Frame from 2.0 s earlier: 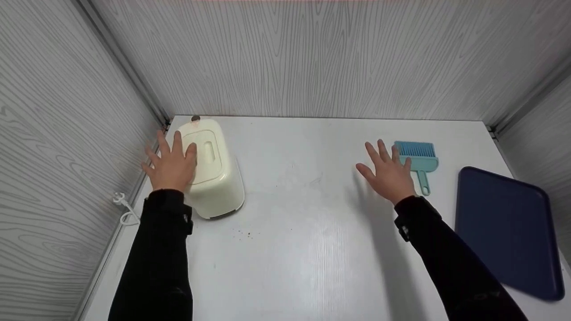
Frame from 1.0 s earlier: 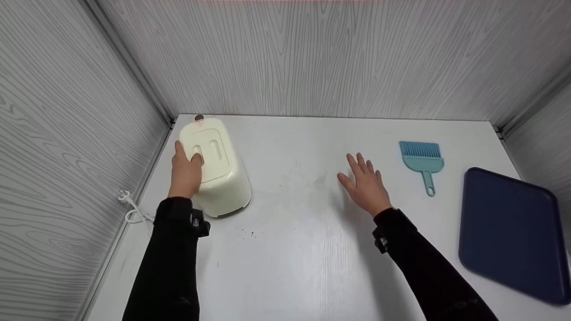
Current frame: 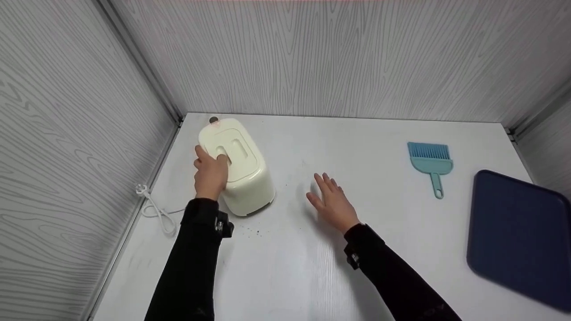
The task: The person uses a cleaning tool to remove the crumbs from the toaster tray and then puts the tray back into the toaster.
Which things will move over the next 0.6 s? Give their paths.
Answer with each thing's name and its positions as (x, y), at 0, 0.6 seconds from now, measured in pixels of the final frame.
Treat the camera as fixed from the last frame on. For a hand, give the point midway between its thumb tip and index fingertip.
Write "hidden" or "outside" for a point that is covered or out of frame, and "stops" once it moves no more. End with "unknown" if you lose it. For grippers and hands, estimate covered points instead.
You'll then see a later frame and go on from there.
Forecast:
cream toaster: (238, 167) (250, 165)
left hand: (204, 146) (216, 146)

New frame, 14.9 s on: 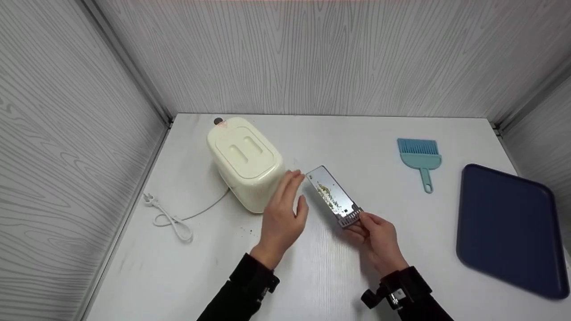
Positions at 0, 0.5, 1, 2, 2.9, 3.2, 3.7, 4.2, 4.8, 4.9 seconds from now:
metal crumb tray: (334, 195) (333, 188) (330, 185) (333, 181) (332, 184) (331, 184) (332, 187) (332, 188) (324, 187) (324, 187)
left hand: (298, 181) (334, 211) (334, 212) (322, 203) (309, 197) (308, 197) (307, 197) (307, 197) (301, 195) (300, 195)
right hand: (354, 209) (351, 203) (348, 201) (336, 205) (320, 212) (317, 213) (312, 214) (312, 215) (352, 208) (363, 205)

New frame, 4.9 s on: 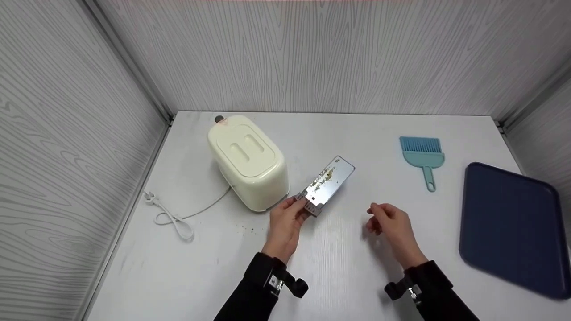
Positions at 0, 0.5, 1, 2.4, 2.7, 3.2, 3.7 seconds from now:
dark blue plastic tray: (513, 228) (513, 228) (513, 229) (495, 229) (484, 230) (469, 231) (451, 233)
right hand: (365, 204) (424, 200) (469, 214) (441, 226) (431, 226) (419, 230) (401, 233)

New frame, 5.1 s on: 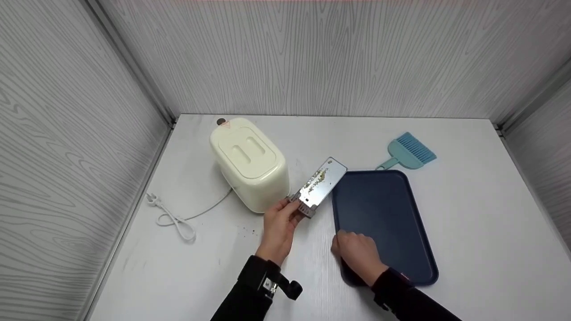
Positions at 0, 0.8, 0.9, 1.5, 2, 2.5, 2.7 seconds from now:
metal crumb tray: (319, 186) (317, 186) (318, 186) (319, 186) (320, 187) (327, 193) (330, 195)
dark blue plastic tray: (381, 227) (368, 220) stops
right hand: (339, 242) (323, 236) (323, 237) (324, 238) (343, 226) (388, 184) (387, 171)

